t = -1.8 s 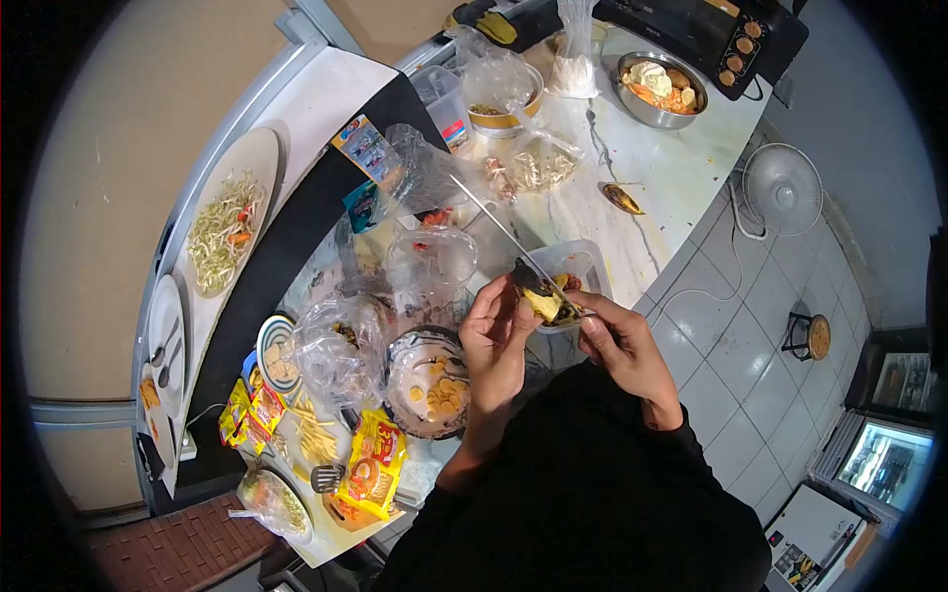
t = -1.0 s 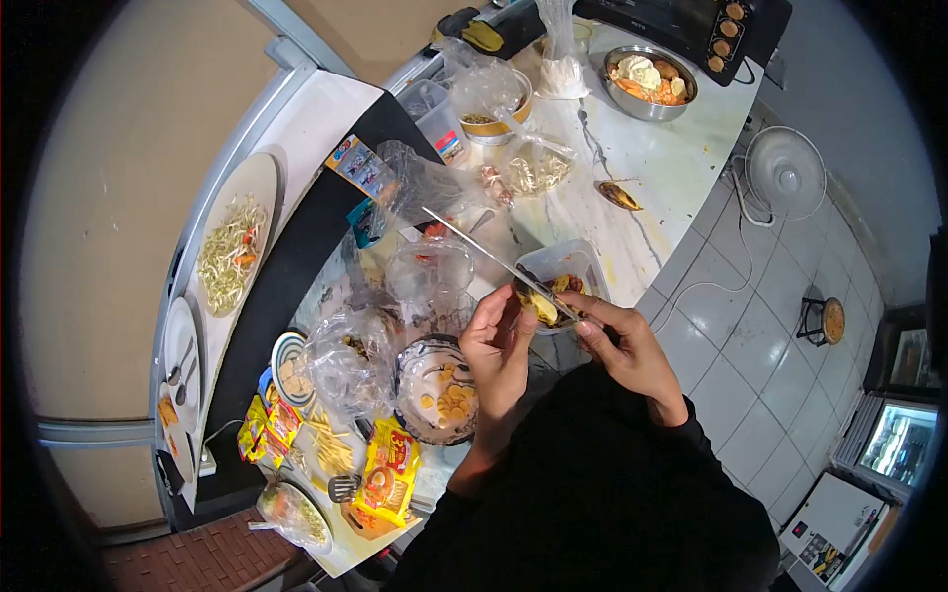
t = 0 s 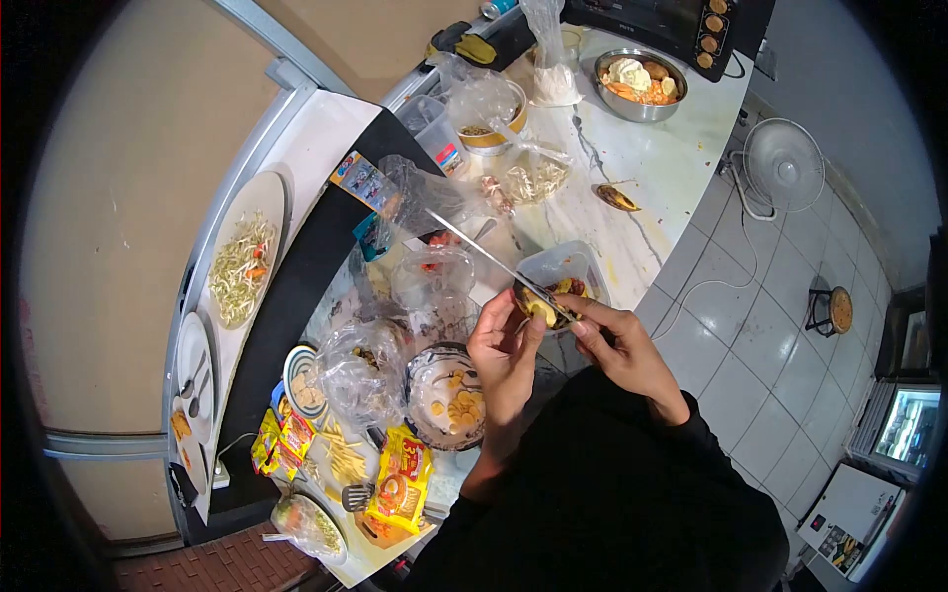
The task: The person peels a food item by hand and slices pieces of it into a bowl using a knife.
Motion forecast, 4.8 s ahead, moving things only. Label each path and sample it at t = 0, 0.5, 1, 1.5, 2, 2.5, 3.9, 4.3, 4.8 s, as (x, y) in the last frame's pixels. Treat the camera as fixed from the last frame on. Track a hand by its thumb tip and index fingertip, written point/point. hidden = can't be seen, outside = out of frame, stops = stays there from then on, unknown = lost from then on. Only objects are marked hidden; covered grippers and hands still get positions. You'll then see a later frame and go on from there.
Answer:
large kitchen knife: (514, 274) (536, 255) (541, 255) (538, 255) (563, 247) (578, 240) (612, 204) (629, 192) (528, 269)
left hand: (540, 317)/(519, 286) (527, 315)/(522, 283) (520, 311)/(525, 282) (540, 319)/(541, 287) (526, 314)/(532, 286) (525, 311)/(531, 281) (536, 332)/(550, 310) (540, 334)/(541, 312) (537, 323)/(518, 296)
right hand: (572, 329)/(557, 299) (586, 309)/(557, 296) (585, 307)/(558, 293) (587, 307)/(556, 301) (603, 289)/(578, 305) (613, 286)/(587, 301) (639, 255)/(606, 247) (656, 239)/(623, 230) (584, 305)/(584, 299)

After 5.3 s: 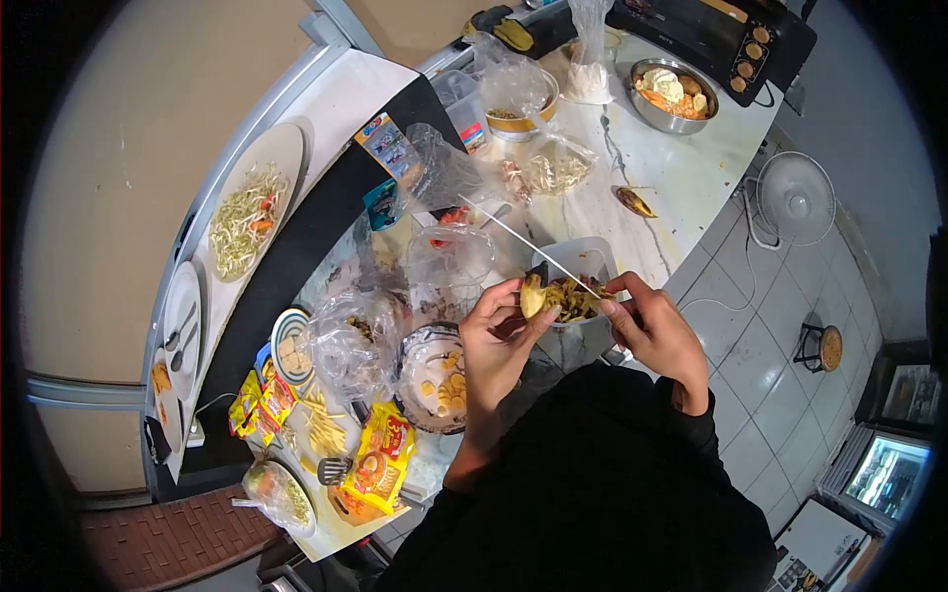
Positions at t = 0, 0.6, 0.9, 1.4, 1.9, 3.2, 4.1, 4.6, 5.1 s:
large kitchen knife: (548, 259) (529, 283) (523, 304) (524, 314) (582, 232) (510, 298) (502, 314) (504, 311) (508, 295)
banana piece: (532, 296) (525, 300) (521, 288) (525, 291) (533, 295) (544, 287) (544, 289) (547, 289) (554, 292)
left hand: (549, 312)/(527, 279) (545, 316)/(531, 287) (541, 316)/(527, 286) (539, 316)/(527, 280) (538, 308)/(529, 278) (528, 316)/(533, 291) (537, 318)/(541, 288) (540, 320)/(533, 306) (537, 316)/(542, 297)
right hand: (604, 307)/(607, 291) (594, 324)/(599, 303) (590, 335)/(596, 302) (589, 354)/(596, 299) (619, 311)/(614, 295) (582, 342)/(569, 293) (574, 349)/(573, 294) (575, 347)/(574, 289) (579, 333)/(579, 275)

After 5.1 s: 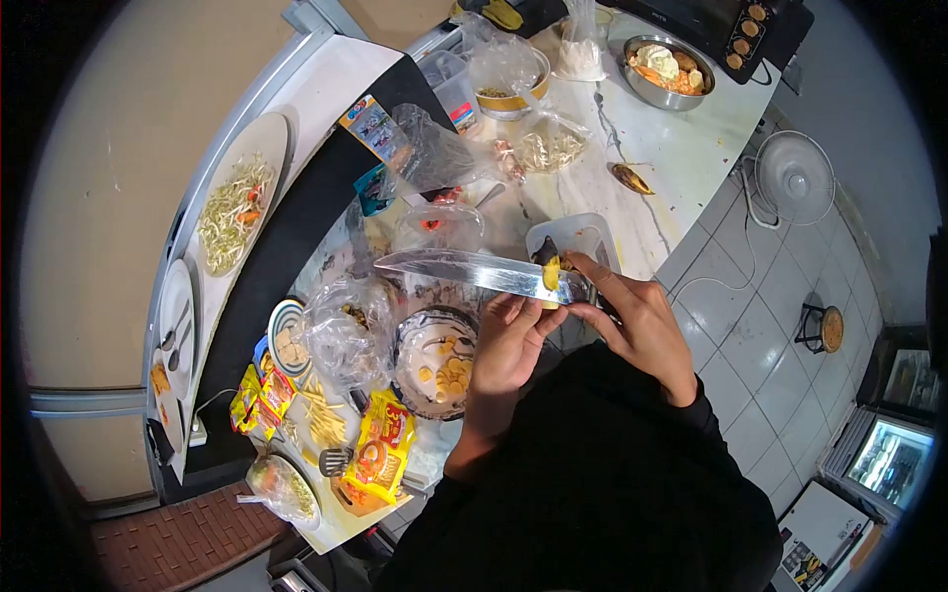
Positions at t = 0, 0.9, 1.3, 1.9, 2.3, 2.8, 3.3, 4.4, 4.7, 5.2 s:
large kitchen knife: (501, 275) (540, 218) (554, 214) (524, 262) (521, 257) (527, 245) (545, 230) (539, 241) (521, 274) (514, 274)
left hand: (532, 296)/(537, 277) (531, 288)/(554, 269) (526, 283)/(539, 261) (551, 286)/(540, 262) (551, 293)/(536, 269) (554, 288)/(533, 261) (557, 283)/(539, 248) (519, 267)/(523, 250) (541, 281)/(534, 254) (542, 294)/(534, 267)
right hand: (576, 312)/(574, 252) (600, 280)/(589, 246) (611, 275)/(600, 251) (587, 310)/(576, 267) (585, 310)/(573, 274) (584, 301)/(594, 317) (592, 287)/(598, 310) (593, 297)/(595, 257) (588, 315)/(586, 273) (574, 318)/(570, 271)

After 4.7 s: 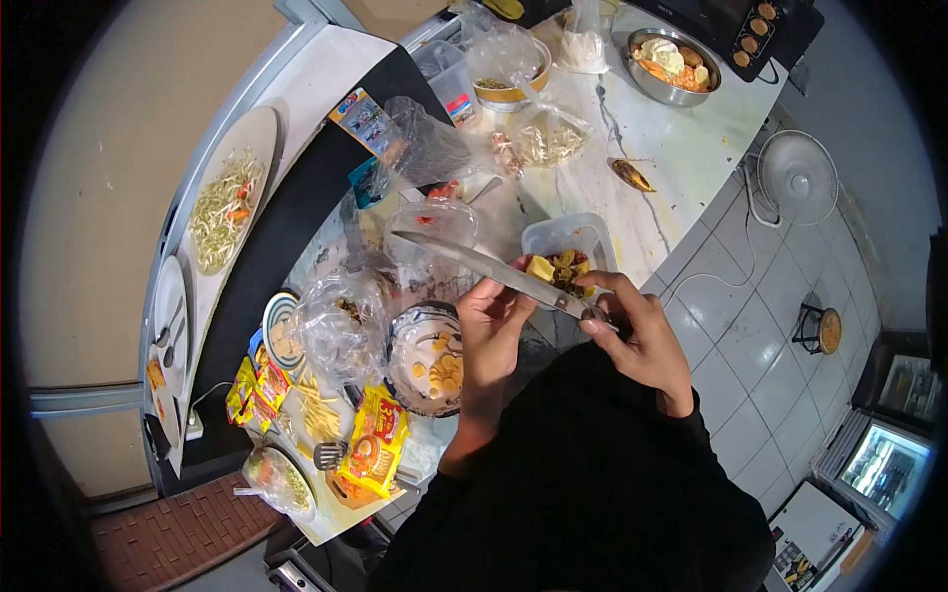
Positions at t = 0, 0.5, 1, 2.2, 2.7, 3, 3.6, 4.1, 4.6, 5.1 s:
large kitchen knife: (514, 278) (507, 278) (418, 339) (467, 417) (512, 456) (525, 449) (524, 454) (520, 462) (515, 468) (493, 460)
banana piece: (539, 269) (540, 278) (433, 350) (523, 396) (583, 415) (603, 413) (605, 422) (599, 434) (594, 441) (576, 429)
left hand: (536, 286)/(529, 256) (536, 300)/(529, 270) (446, 365)/(418, 349) (505, 427)/(507, 367) (552, 425)/(602, 374) (576, 426)/(620, 375) (582, 432)/(617, 392) (578, 447)/(612, 397) (568, 445)/(610, 412) (542, 427)/(580, 405)
right hand: (583, 323)/(582, 279) (569, 325)/(566, 276) (488, 374)/(463, 339) (528, 473)/(549, 428) (584, 495)/(625, 441) (598, 491)/(639, 437) (599, 494)/(631, 448) (595, 501)/(629, 451) (590, 503)/(620, 456) (579, 495)/(595, 446)

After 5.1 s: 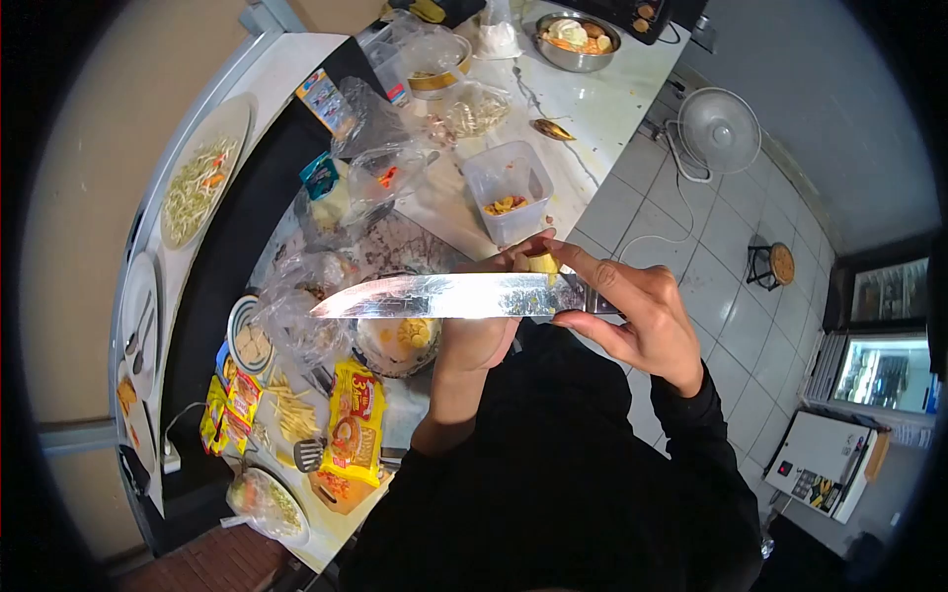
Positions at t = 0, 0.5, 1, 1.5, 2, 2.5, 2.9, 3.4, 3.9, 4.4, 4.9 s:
large kitchen knife: (471, 295) (402, 338) (376, 418) (444, 531) (534, 565) (535, 247) (502, 172) (478, 182) (467, 182) (481, 170) (486, 165)
banana piece: (542, 263) (458, 279) (397, 347) (452, 475) (516, 415) (573, 354) (544, 241) (513, 230) (495, 231) (488, 221) (490, 207)
left hand: (510, 264)/(539, 243) (430, 286)/(458, 263) (401, 364)/(410, 374) (464, 492)/(457, 487) (559, 522)/(532, 509) (566, 367)/(547, 327) (536, 248)/(518, 225) (508, 237)/(488, 223) (491, 238)/(483, 220) (478, 227)/(469, 208) (481, 213)/(466, 198)
right hand: (567, 324)/(561, 245) (500, 329)/(461, 255) (455, 365)/(382, 330) (495, 468)/(433, 480) (587, 512)/(545, 527) (618, 252)/(600, 223) (581, 172)/(557, 153) (549, 176)/(525, 162) (543, 178)/(521, 162) (550, 166)/(522, 142) (559, 165)/(529, 142)

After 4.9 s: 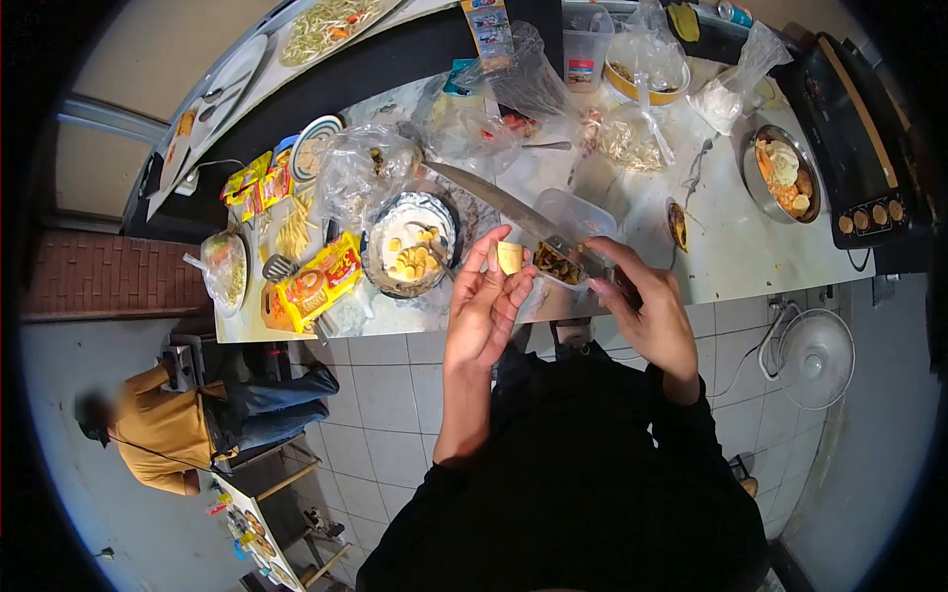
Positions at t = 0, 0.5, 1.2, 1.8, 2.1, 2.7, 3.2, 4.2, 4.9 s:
large kitchen knife: (535, 223) (536, 228) (521, 246) (500, 314) (501, 321) (516, 329) (516, 330) (516, 319) (514, 317)
banana piece: (510, 258) (504, 256) (513, 268) (531, 277) (537, 287) (541, 280) (542, 282) (550, 285) (557, 292)
left hand: (492, 258)/(503, 229) (487, 259)/(503, 231) (497, 277)/(502, 244) (511, 285)/(523, 256) (517, 287)/(532, 263) (527, 280)/(542, 248) (524, 289)/(537, 247) (537, 296)/(547, 251) (553, 311)/(552, 255)
right hand: (597, 286)/(594, 240) (604, 293)/(596, 248) (590, 309)/(595, 250) (571, 348)/(575, 275) (573, 353)/(578, 279) (587, 356)/(596, 290) (586, 356)/(597, 297) (586, 349)/(596, 279) (583, 350)/(597, 279)

